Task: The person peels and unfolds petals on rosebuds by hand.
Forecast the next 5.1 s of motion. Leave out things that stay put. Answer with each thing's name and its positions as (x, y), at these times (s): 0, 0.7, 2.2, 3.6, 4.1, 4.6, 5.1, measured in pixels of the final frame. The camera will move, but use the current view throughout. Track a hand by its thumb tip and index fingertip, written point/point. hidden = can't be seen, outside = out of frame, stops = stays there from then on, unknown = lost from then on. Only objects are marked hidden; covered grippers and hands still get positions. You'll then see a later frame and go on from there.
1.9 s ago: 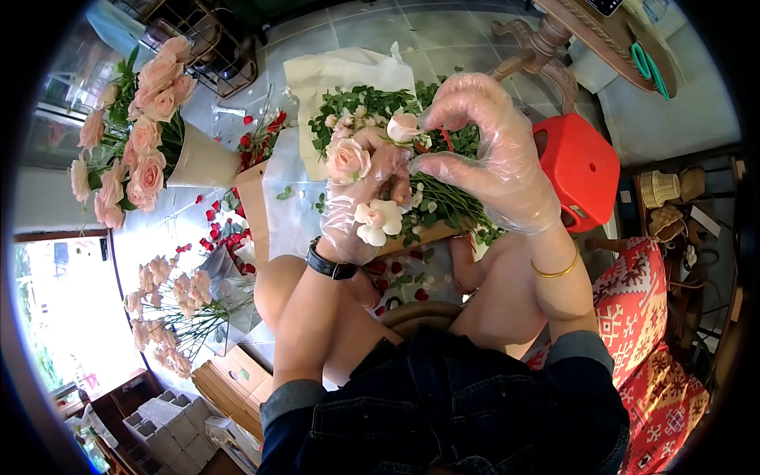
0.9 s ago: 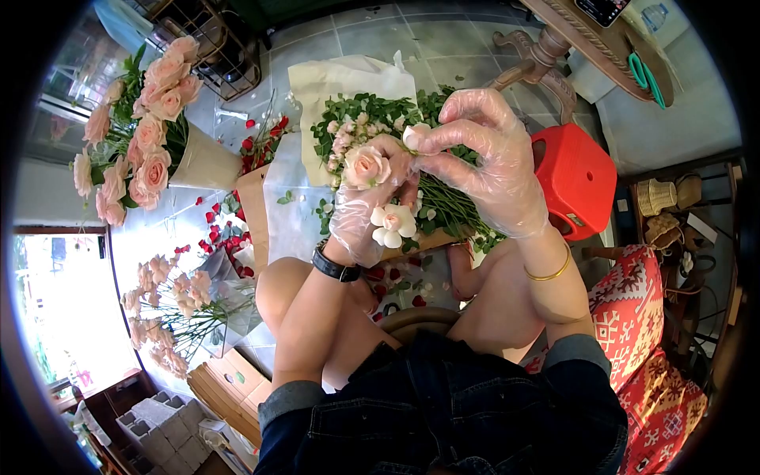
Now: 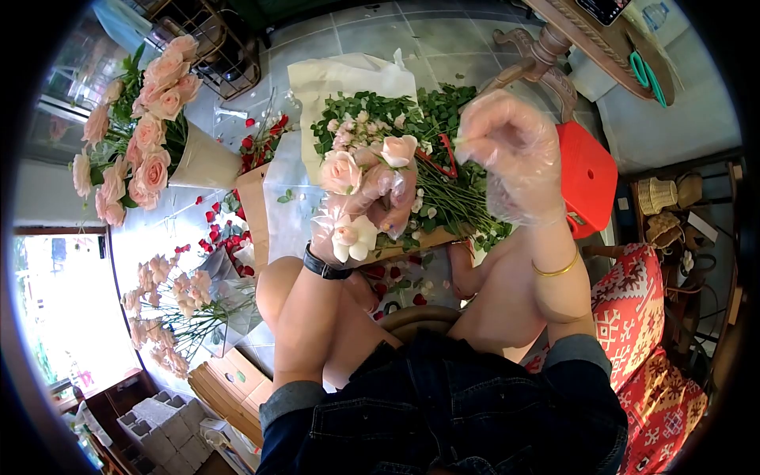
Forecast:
pale pink spray rose stem with three blooms: (362, 184) (400, 196) (383, 198) (408, 174) (412, 176) (402, 174) (402, 175)
left hand: (390, 177)/(414, 171) (416, 186)/(413, 178) (406, 177)/(410, 178) (417, 169)/(404, 154) (417, 169)/(406, 157) (409, 167)/(399, 153) (407, 165)/(396, 151)
right hand: (467, 157)/(469, 141) (447, 165)/(443, 140) (434, 196)/(443, 178) (426, 158)/(434, 136) (429, 150)/(441, 135) (424, 165)/(434, 150) (419, 164)/(429, 135)

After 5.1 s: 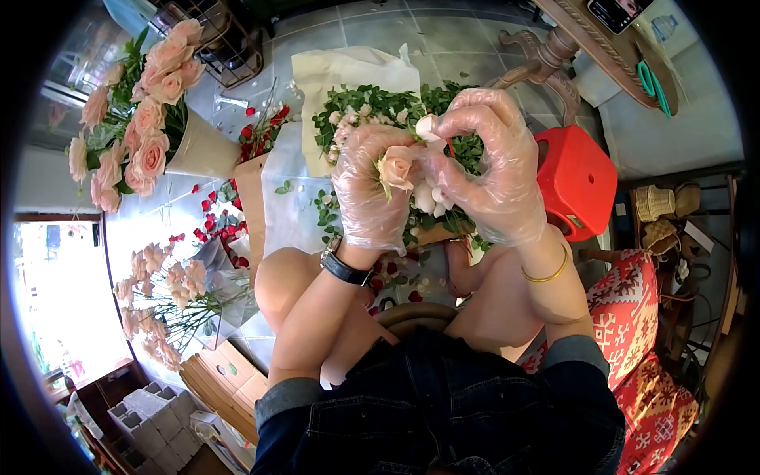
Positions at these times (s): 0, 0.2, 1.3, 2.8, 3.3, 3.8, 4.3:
pale pink spray rose stem with three blooms: (414, 167) (419, 165) (387, 188) (402, 190) (412, 196) (416, 198) (375, 189)
left hand: (418, 158)/(408, 143) (418, 155)/(409, 146) (410, 171)/(408, 152) (421, 182)/(415, 161) (422, 194)/(418, 161) (437, 193)/(421, 164) (407, 173)/(398, 167)
right hand: (434, 157)/(447, 128) (440, 147)/(449, 126) (467, 143)/(465, 118) (449, 171)/(460, 156) (451, 165)/(456, 149) (449, 187)/(449, 175) (488, 132)/(467, 117)

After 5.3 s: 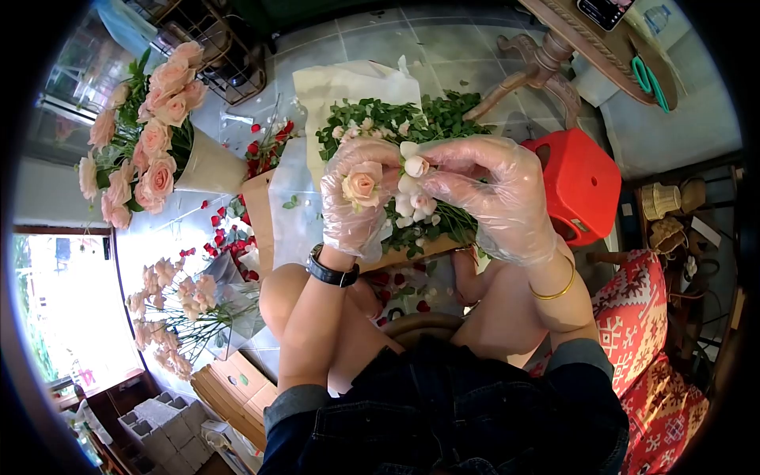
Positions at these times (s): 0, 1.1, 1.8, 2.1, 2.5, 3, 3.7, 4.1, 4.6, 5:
pale pink spray rose stem with three blooms: (397, 185) (403, 191) (404, 194) (377, 196) (388, 210) (391, 216) (391, 217) (388, 207) (390, 188) (391, 189)
left hand: (405, 176)/(395, 162) (408, 182)/(400, 168) (407, 189)/(403, 170) (394, 181)/(391, 167) (408, 201)/(404, 183) (419, 205)/(411, 198) (415, 215)/(414, 195) (414, 198)/(413, 176) (410, 183)/(405, 161) (408, 184)/(404, 163)
right hand: (432, 176)/(429, 160) (432, 172)/(443, 165) (437, 172)/(432, 174) (449, 163)/(432, 162) (437, 206)/(432, 177) (446, 186)/(438, 170) (442, 194)/(440, 193) (444, 151)/(428, 155) (432, 174)/(439, 153) (431, 189)/(438, 169)

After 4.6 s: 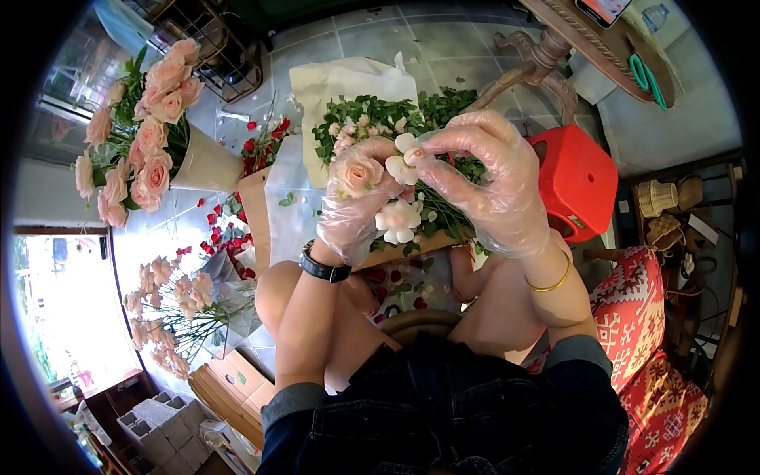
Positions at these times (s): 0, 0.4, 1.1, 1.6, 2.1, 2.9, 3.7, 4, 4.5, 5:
pale pink spray rose stem with three blooms: (387, 183) (388, 183) (396, 178) (388, 179) (384, 178) (407, 176) (401, 174) (402, 201) (418, 139) (406, 138)
left hand: (407, 178)/(401, 156) (405, 179)/(401, 158) (411, 178)/(398, 152) (404, 171)/(391, 141) (398, 170)/(389, 147) (418, 181)/(409, 144) (357, 142)/(393, 131) (413, 173)/(411, 160) (402, 170)/(394, 163) (408, 179)/(400, 171)
right hand: (429, 168)/(436, 147) (429, 183)/(435, 163) (441, 167)/(444, 154) (435, 178)/(439, 159) (454, 157)/(438, 145) (429, 159)/(435, 117) (487, 109)/(464, 104) (495, 111)/(478, 101) (487, 128)/(468, 115) (454, 146)/(447, 138)

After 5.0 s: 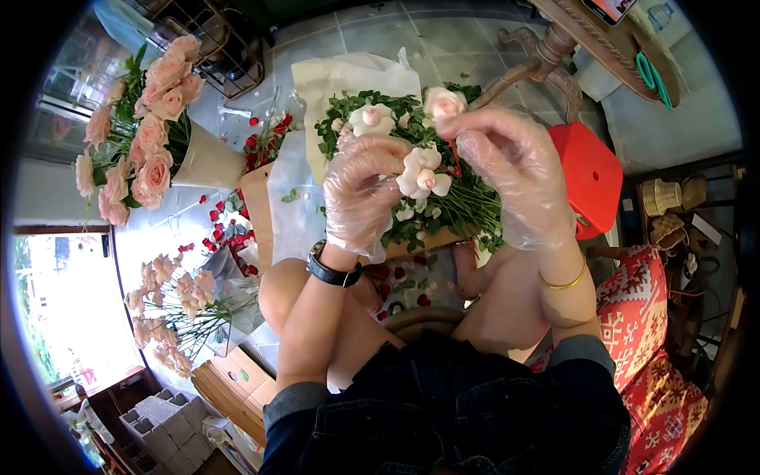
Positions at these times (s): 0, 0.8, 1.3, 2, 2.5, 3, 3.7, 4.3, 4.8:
pale pink spray rose stem with three blooms: (412, 134) (422, 138) (417, 137) (425, 140) (427, 144) (390, 119) (385, 111) (443, 91) (394, 113)
left hand: (414, 177)/(406, 169) (420, 179)/(408, 173) (419, 176)/(402, 171) (416, 182)/(408, 176) (423, 189)/(413, 181) (396, 153)/(377, 153) (385, 136)/(370, 139) (419, 110)/(412, 96) (399, 158)/(386, 147)
right hand: (462, 143)/(456, 135) (436, 163)/(428, 165) (431, 154)/(421, 164) (451, 168)/(443, 169) (435, 187)/(439, 183) (511, 162)/(513, 165) (641, 39)/(620, 4) (557, 60)/(548, 53) (469, 143)/(464, 140)

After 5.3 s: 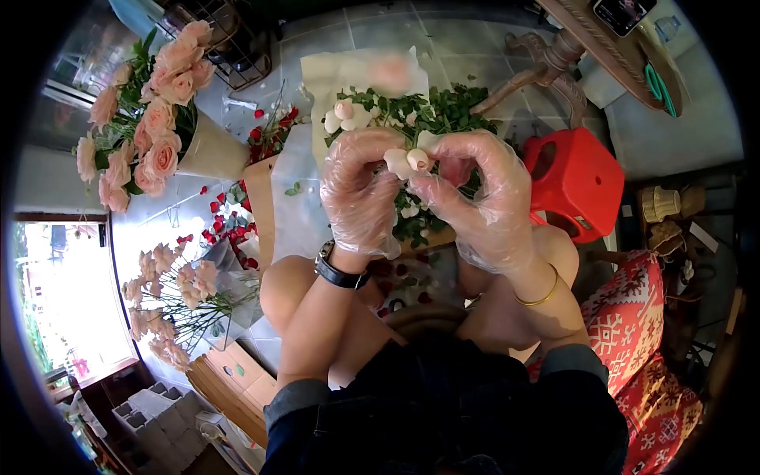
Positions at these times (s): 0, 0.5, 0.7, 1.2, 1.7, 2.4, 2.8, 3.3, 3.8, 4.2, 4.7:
pale pink spray rose stem with three blooms: (385, 121) (397, 122) (394, 120) (408, 120) (403, 120) (400, 117) (403, 116) (403, 115) (425, 129) (466, 143) (485, 140)
left hand: (410, 162)/(396, 149) (409, 162)/(399, 149) (416, 162)/(403, 149) (416, 162)/(405, 144) (408, 159)/(402, 144) (409, 160)/(401, 144) (403, 155)/(403, 145) (410, 156)/(408, 147) (441, 162)/(424, 150) (502, 202)/(497, 169) (487, 203)/(500, 186)
right hand: (419, 181)/(435, 152) (420, 169)/(435, 149) (430, 169)/(439, 149) (435, 162)/(445, 151) (429, 161)/(444, 142) (492, 148)/(478, 155) (449, 162)/(444, 158) (444, 157)/(438, 158) (485, 100)/(476, 96) (491, 92)/(499, 84) (489, 83)/(532, 67)

